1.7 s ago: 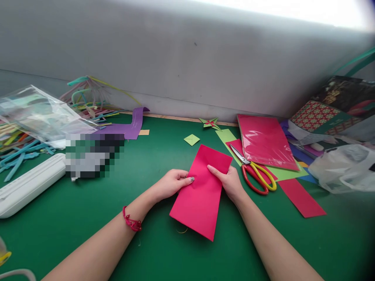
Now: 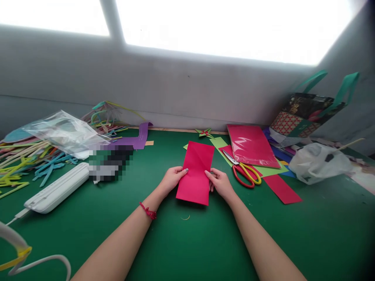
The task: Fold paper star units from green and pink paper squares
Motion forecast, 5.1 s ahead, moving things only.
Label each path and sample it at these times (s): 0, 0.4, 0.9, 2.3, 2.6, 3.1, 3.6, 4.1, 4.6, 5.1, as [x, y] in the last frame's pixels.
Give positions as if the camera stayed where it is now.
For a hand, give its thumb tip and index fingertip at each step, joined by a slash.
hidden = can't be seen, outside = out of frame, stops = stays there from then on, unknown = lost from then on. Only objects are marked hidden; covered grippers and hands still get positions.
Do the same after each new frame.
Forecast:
folded pink paper sheet: [196, 173] [195, 174] [200, 168] [199, 165] [199, 169] [196, 189] [200, 192] stops
left hand: [189, 169]/[191, 173] [187, 170]/[188, 176] [182, 164]/[185, 159] [190, 171]/[190, 177] [188, 167]/[182, 155] [193, 175]/[193, 178] [193, 174]/[194, 172] stops
right hand: [207, 172]/[206, 175] [207, 176]/[207, 181] [210, 171]/[210, 178] [208, 172]/[204, 169] [209, 173]/[204, 172] [208, 180]/[204, 181] [211, 175]/[209, 177] stops

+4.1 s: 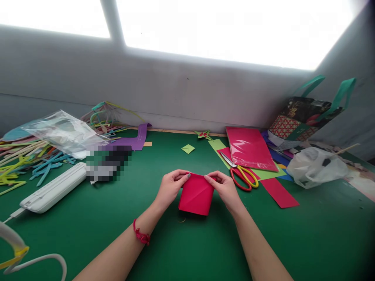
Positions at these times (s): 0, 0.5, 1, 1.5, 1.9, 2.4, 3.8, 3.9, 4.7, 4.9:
folded pink paper sheet: [197, 194] [197, 195] [197, 195] [197, 195] [197, 195] [195, 196] [193, 202] [193, 202] [191, 194] [191, 195]
left hand: [190, 175]/[191, 174] [190, 175]/[191, 174] [189, 175]/[192, 175] [189, 175]/[191, 177] [189, 174]/[191, 177] [189, 175]/[191, 177] [190, 177]/[192, 183] [190, 177]/[192, 183] [185, 173]/[187, 177] [185, 174]/[187, 178]

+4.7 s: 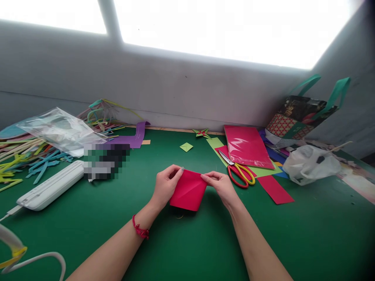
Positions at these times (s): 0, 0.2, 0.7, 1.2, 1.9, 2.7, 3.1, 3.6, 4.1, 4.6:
folded pink paper sheet: [189, 190] [189, 191] [189, 189] [189, 186] [185, 180] [185, 176] [191, 180] [186, 202] [190, 212] [188, 201]
left hand: [182, 171]/[184, 175] [183, 171]/[185, 175] [181, 169]/[183, 173] [179, 168]/[181, 171] [174, 165]/[176, 168] [170, 163]/[172, 166] [177, 168]/[178, 171] [186, 180]/[187, 187] [190, 185]/[189, 194] [186, 177]/[186, 183]
right hand: [205, 177]/[203, 177] [205, 176]/[203, 178] [204, 174]/[201, 176] [202, 174]/[198, 177] [197, 181]/[199, 182] [198, 178]/[199, 184] [204, 178]/[205, 184] [199, 186]/[200, 194] [195, 181]/[196, 189] [197, 181]/[195, 189]

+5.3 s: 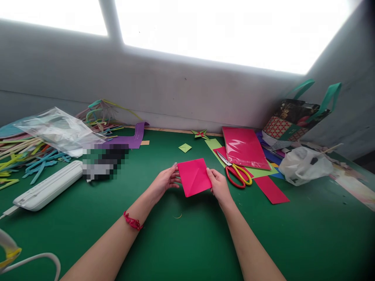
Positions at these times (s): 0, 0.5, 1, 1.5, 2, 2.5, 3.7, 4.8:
folded pink paper sheet: [194, 177] [194, 177] [192, 179] [183, 170] [194, 164] [187, 165] [181, 158] [192, 180]
red and yellow scissors: [233, 169] [233, 169] [233, 169] [233, 169] [233, 169] [233, 169] hidden [220, 164]
left hand: [179, 165]/[185, 171] [179, 166]/[184, 166] [183, 170]/[183, 161] [189, 178]/[189, 173] [184, 172]/[185, 171] [177, 171]/[176, 168] [174, 165]/[175, 163] [185, 172]/[187, 178]
right hand: [208, 170]/[205, 177] [207, 171]/[203, 178] [203, 172]/[200, 179] [193, 181]/[197, 163] [206, 169]/[198, 170] [220, 173]/[220, 167] unknown

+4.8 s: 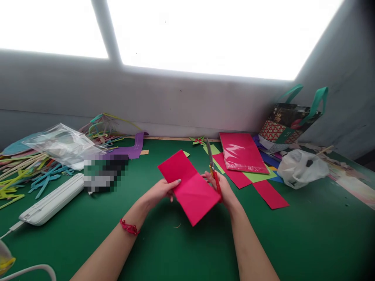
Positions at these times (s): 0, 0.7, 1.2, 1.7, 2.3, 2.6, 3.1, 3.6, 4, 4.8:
folded pink paper sheet: [189, 187] [193, 166] [175, 144] [170, 137] [182, 146] [183, 146] [182, 146] [182, 146] [186, 149] [189, 152]
red and yellow scissors: [213, 172] [221, 166] [207, 172] [180, 193] [187, 187] [188, 186] [188, 186] [186, 184] [191, 183] [193, 182]
left hand: [182, 180]/[184, 186] [185, 164]/[185, 167] [167, 151]/[166, 150] [162, 145]/[162, 144] [174, 153]/[175, 154] [174, 153]/[176, 153] [175, 154]/[176, 152] [174, 154]/[176, 153] [177, 156]/[179, 154] [181, 158]/[184, 157]
right hand: [207, 173]/[207, 178] [213, 170]/[215, 168] [203, 173]/[207, 183] [178, 189]/[179, 202] [184, 185]/[184, 198] [186, 185]/[185, 198] [185, 183]/[187, 198] [184, 183]/[188, 198] [188, 184]/[189, 197] [192, 183]/[190, 195]

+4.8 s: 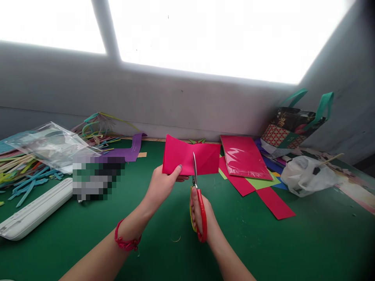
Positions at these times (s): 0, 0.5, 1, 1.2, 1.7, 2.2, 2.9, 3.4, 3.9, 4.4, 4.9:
folded pink paper sheet: [192, 158] [189, 159] [193, 162] [191, 162] [189, 162] [190, 163] [189, 166] [191, 168] [198, 173] [196, 171] [193, 187]
red and yellow scissors: [197, 194] [196, 193] [199, 192] [200, 192] [199, 193] [199, 192] [202, 192] [216, 186] [223, 183] [221, 183] [236, 184]
left hand: [183, 165]/[185, 163] [185, 167]/[187, 164] [187, 169]/[189, 172] [188, 170]/[191, 170] [188, 170]/[191, 170] [190, 172]/[193, 172] [193, 175]/[195, 176] [192, 177]/[193, 177] [185, 168]/[183, 163] [182, 166]/[181, 166] [183, 185]/[187, 181]
right hand: [194, 192]/[192, 205] [191, 191]/[192, 206] [196, 188]/[192, 203] [195, 189]/[192, 203] [193, 191]/[192, 204] [195, 187]/[193, 202] [199, 186]/[195, 203] [208, 180]/[204, 193] [208, 181]/[210, 190] [210, 180]/[211, 188] [219, 179]/[221, 186]

